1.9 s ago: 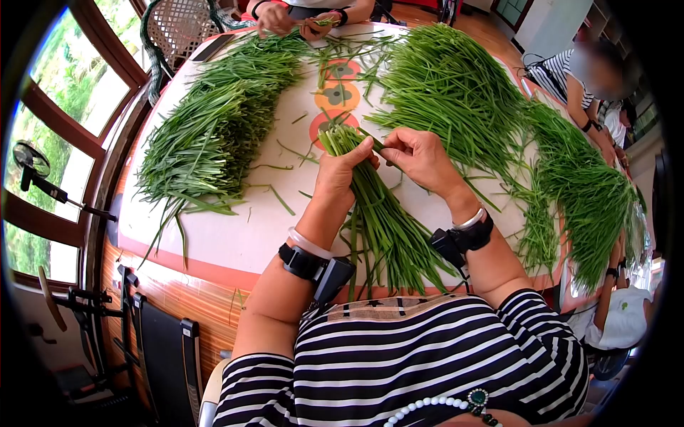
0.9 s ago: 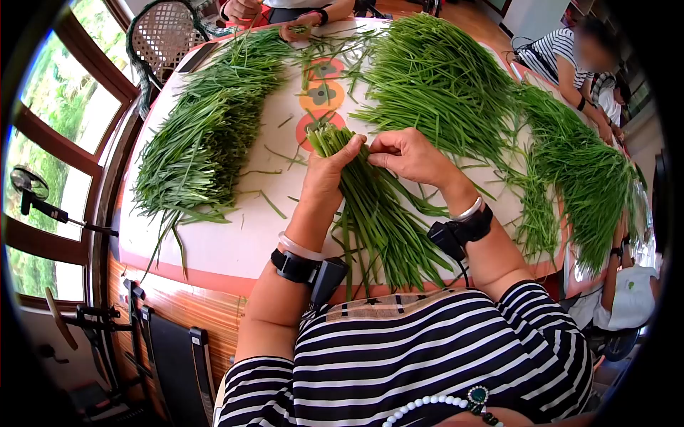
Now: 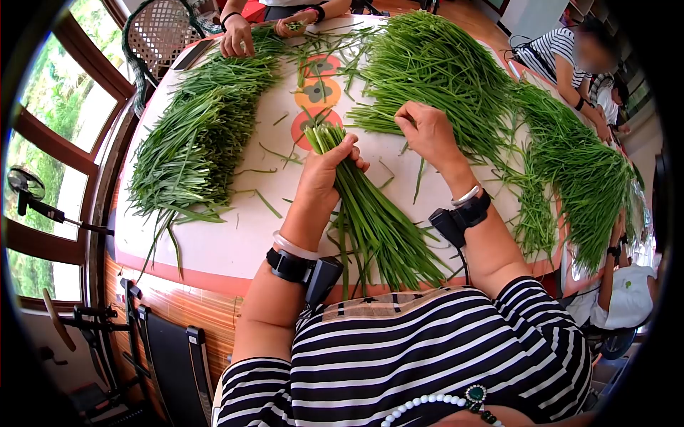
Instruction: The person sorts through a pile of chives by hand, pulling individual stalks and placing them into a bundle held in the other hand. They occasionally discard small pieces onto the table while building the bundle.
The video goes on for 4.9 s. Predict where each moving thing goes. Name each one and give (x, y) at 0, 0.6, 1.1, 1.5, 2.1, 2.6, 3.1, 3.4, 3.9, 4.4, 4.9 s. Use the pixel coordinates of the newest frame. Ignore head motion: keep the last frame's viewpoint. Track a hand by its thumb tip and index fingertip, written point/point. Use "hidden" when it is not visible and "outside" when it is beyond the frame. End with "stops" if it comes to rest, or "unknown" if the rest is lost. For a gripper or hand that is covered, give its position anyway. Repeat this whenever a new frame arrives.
left hand: (349, 136)/(354, 139) (357, 142)/(360, 134) (345, 134)/(349, 141) (349, 136)/(355, 135) (348, 137)/(354, 133) (338, 132)/(342, 137) (338, 131)/(344, 126) (335, 130)/(343, 133) (333, 130)/(336, 139) (335, 132)/(339, 132) (341, 132)/(346, 139)
right hand: (401, 120)/(403, 120) (372, 146)/(371, 145) (411, 122)/(406, 120) (389, 125)/(393, 121) (364, 150)/(367, 150) (385, 134)/(387, 128) (369, 145)/(370, 145) (384, 130)/(387, 128) (381, 128)/(384, 128) (371, 135)/(375, 133) (409, 134)/(411, 132)

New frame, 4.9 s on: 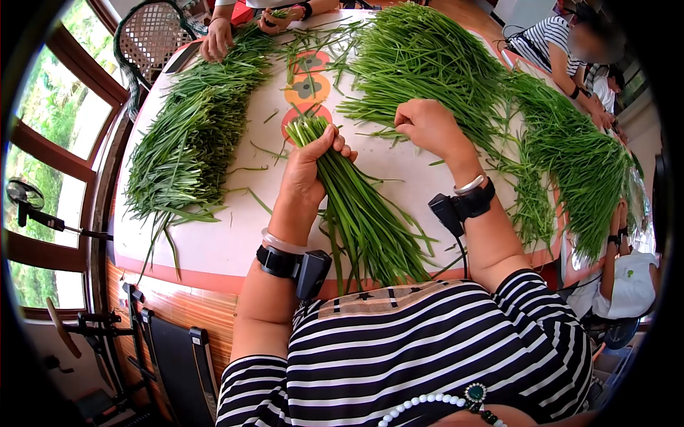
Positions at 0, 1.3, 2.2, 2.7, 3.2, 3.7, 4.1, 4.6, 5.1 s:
bundle of green chives: (349, 194) (352, 195) (348, 195) (344, 191) (341, 195) (346, 195) (324, 193) (340, 193) (343, 196)
left hand: (328, 127)/(334, 134) (341, 135)/(346, 131) (334, 129)/(338, 127) (315, 120)/(326, 120) (318, 124)/(323, 122) (327, 127)/(332, 128) (272, 122)/(288, 124) (321, 126)/(329, 126) (330, 131)/(334, 130)
right hand: (399, 125)/(401, 124) (365, 149)/(364, 146) (371, 119)/(371, 116) (373, 127)/(374, 129) (369, 120)/(375, 119) (365, 142)/(367, 139) (433, 127)/(431, 123) (389, 117)/(393, 114) (394, 99)/(388, 96)

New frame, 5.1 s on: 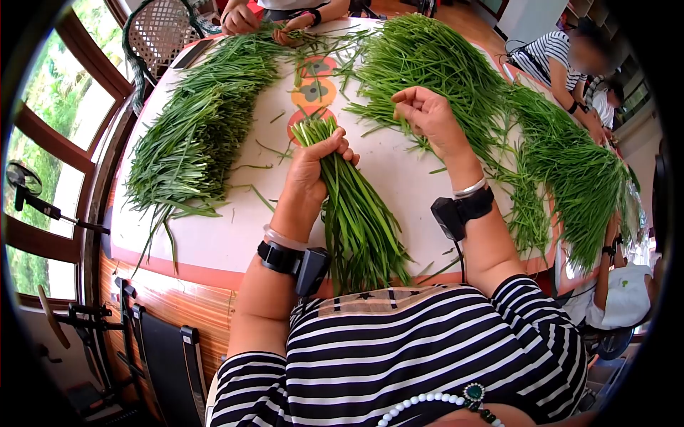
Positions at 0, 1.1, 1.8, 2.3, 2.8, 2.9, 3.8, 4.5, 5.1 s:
short chive stalk: hidden (404, 186) (408, 198) (377, 164) hidden hidden hidden hidden hidden
right hand: (399, 105)/(394, 102) (368, 139)/(349, 114) (419, 187)/(410, 183) (368, 155)/(370, 153) (403, 106)/(407, 103) (405, 105)/(409, 103) (389, 110)/(390, 114) (404, 101)/(409, 101) (406, 86)/(401, 95)

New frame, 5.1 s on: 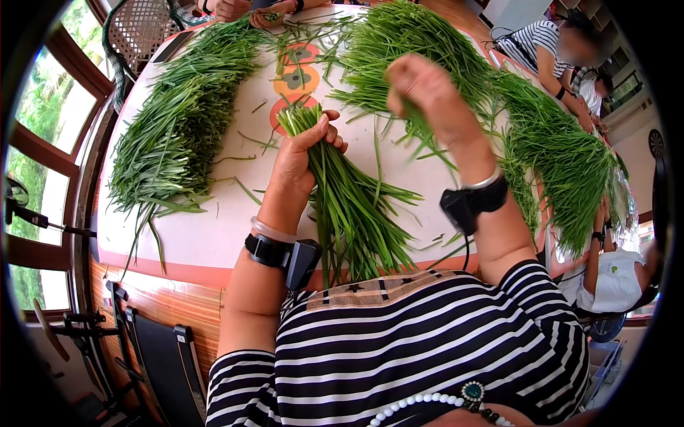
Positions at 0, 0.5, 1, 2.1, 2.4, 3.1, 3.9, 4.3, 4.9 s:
left hand: (325, 116)/(334, 115) (326, 118)/(333, 121) (333, 130)/(338, 137) (328, 125)/(331, 121) (326, 120)/(332, 120) (319, 118)/(319, 119) (324, 120)/(325, 125) (323, 120)/(323, 126) (334, 124)/(334, 122)
right hand: (393, 71)/(388, 80) (382, 109)/(386, 101) (383, 103)/(383, 99) (367, 117)/(373, 115) (349, 139)/(352, 133) (362, 128)/(368, 127) (371, 122)/(374, 119) (372, 115)/(376, 114) (356, 117)/(360, 115)

